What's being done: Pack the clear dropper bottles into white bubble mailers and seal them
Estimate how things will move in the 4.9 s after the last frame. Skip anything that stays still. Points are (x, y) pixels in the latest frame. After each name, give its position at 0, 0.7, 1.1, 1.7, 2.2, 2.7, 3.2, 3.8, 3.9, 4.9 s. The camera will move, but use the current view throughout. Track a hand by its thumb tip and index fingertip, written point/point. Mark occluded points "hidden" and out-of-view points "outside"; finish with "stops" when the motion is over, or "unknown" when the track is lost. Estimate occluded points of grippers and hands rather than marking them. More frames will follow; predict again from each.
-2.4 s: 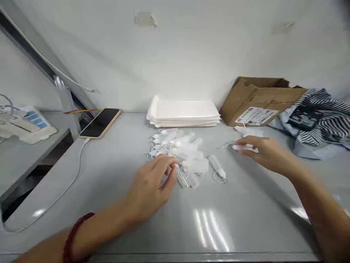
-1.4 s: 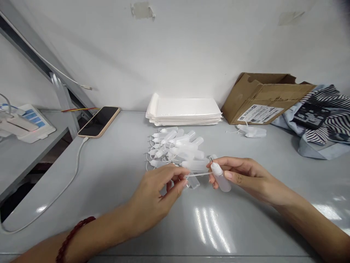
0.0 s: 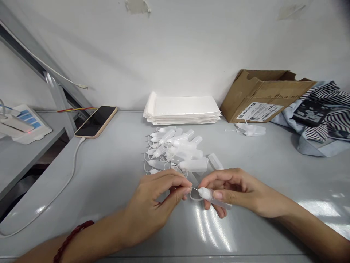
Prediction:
clear dropper bottle: (214, 197) (211, 193) (210, 194) (210, 194) (206, 194) (210, 192) (206, 196) (202, 193) stops
clear dropper bottle: (247, 127) (247, 127) (247, 127) (247, 127) (247, 127) (247, 127) (247, 127) (247, 127) (245, 130) (223, 151)
left hand: (188, 186)/(193, 193) (185, 190)/(194, 196) (186, 191)/(195, 196) (188, 194)/(196, 196) (185, 195)/(194, 197) (187, 191)/(194, 192) (185, 198)/(196, 201) (184, 196)/(185, 201) (182, 198)/(183, 204) (179, 179)/(187, 171)
right hand: (212, 196)/(200, 193) (210, 192)/(198, 191) (211, 193)/(198, 192) (208, 193)/(198, 193) (203, 193)/(193, 192) (208, 188)/(197, 188) (203, 195)/(191, 193) (241, 135)/(234, 139) (243, 130)/(240, 128) (225, 157)/(222, 146)

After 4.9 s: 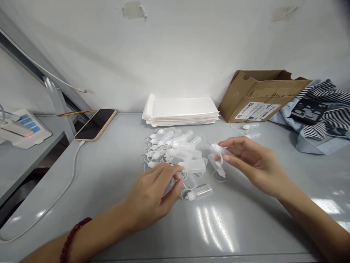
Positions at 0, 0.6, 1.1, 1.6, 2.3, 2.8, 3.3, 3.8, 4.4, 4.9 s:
clear dropper bottle: (221, 151) (215, 166) (206, 178) (207, 179) (207, 181) (207, 182) (206, 185) (203, 190) (204, 185) (202, 185)
left hand: (179, 180)/(186, 172) (193, 202)/(194, 195) (182, 185)/(188, 187) (184, 184)/(188, 188) (184, 185)/(188, 189) (184, 186)/(190, 190) (185, 190)/(193, 193) (184, 196)/(197, 195) (184, 190)/(193, 187) (185, 189)/(192, 190)
right hand: (224, 157)/(221, 146) (212, 172)/(208, 162) (211, 186)/(203, 177) (212, 187)/(203, 177) (214, 189)/(205, 181) (214, 189)/(204, 181) (216, 189)/(201, 183) (220, 191)/(200, 187) (214, 191)/(201, 182) (211, 191)/(197, 184)

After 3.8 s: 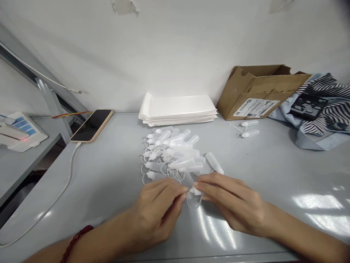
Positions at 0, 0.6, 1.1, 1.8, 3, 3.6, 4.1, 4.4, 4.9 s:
clear dropper bottle: (199, 191) (200, 185) (198, 185) (200, 178) stops
clear dropper bottle: (250, 134) (250, 134) (250, 134) (250, 136) (215, 177) (216, 196) (217, 195) (217, 197) (216, 199)
left hand: (180, 197)/(193, 196) (181, 191)/(189, 188) (181, 190)/(189, 190) (169, 182)/(176, 175) (185, 198)/(186, 204) (190, 202)/(190, 205) (191, 203)/(194, 206) (191, 200)/(194, 200) (191, 203)/(198, 199)
right hand: (217, 191)/(196, 188) (211, 191)/(197, 182) (207, 191)/(193, 184) (238, 137)/(238, 131) (206, 183)/(201, 173) (203, 207)/(196, 197) (204, 207)/(197, 196) (202, 208)/(194, 197) (204, 211)/(193, 199)

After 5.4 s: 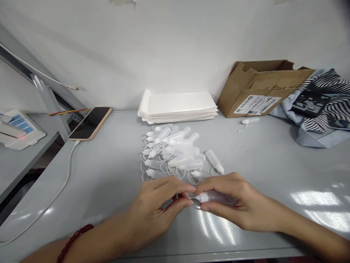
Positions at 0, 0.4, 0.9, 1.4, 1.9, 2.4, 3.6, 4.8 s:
clear dropper bottle: (216, 197) (216, 197) (216, 198) (210, 200) (210, 197) (209, 197) (205, 186) (204, 188)
left hand: (190, 200)/(197, 193) (191, 200)/(197, 193) (190, 200)/(197, 195) (188, 200)/(197, 193) (188, 197)/(192, 197) (184, 191)/(191, 197) (174, 178)/(177, 182) (179, 180)/(180, 181)
right hand: (203, 208)/(193, 198) (204, 207)/(193, 198) (203, 207)/(193, 198) (203, 207)/(193, 202) (203, 205)/(190, 197) (199, 203)/(189, 193) (193, 184)/(187, 185) (194, 187)/(190, 189)

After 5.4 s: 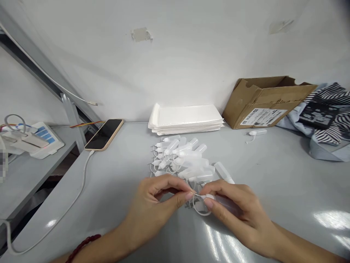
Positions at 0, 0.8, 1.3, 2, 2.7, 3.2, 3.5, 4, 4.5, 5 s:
clear dropper bottle: (221, 202) (221, 203) (222, 211) (222, 189) (219, 157) stops
clear dropper bottle: (258, 132) (258, 132) (258, 132) (258, 132) (258, 132) (256, 133) (247, 138) (213, 175) (206, 182) (205, 183)
left hand: (191, 192)/(193, 194) (193, 197)/(196, 195) (195, 201)/(197, 213) (185, 186)/(189, 192) (175, 176)/(180, 179) (177, 177)/(181, 181) (182, 184)/(187, 187) (191, 190)/(194, 200) (187, 188)/(195, 198) (187, 191)/(197, 199)
right hand: (207, 201)/(201, 203) (207, 202)/(202, 202) (207, 209)/(199, 206) (213, 187)/(210, 184) (254, 130)/(250, 127) (248, 139)/(250, 132) (241, 139)/(241, 131) (226, 182)/(208, 170) (223, 186)/(202, 178) (227, 184)/(203, 180)

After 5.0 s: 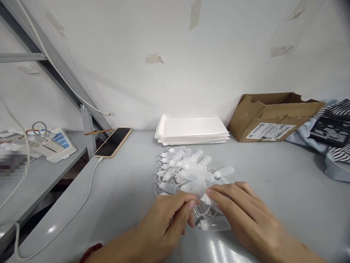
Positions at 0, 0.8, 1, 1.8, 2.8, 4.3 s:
clear dropper bottle: (224, 172) (224, 172) (224, 172) (224, 172) (223, 172) (218, 166)
clear dropper bottle: (211, 200) (207, 212) (206, 203) (208, 212) (206, 192) (206, 192)
left hand: (192, 207)/(201, 217) (186, 215)/(193, 229) (186, 208)/(192, 207) (191, 215)/(195, 214) (184, 201)/(194, 194) (175, 189)/(184, 184)
right hand: (233, 203)/(208, 196) (229, 234)/(203, 205) (227, 221)/(204, 198) (223, 241)/(202, 202) (223, 176)/(214, 164) (195, 130)/(193, 131)

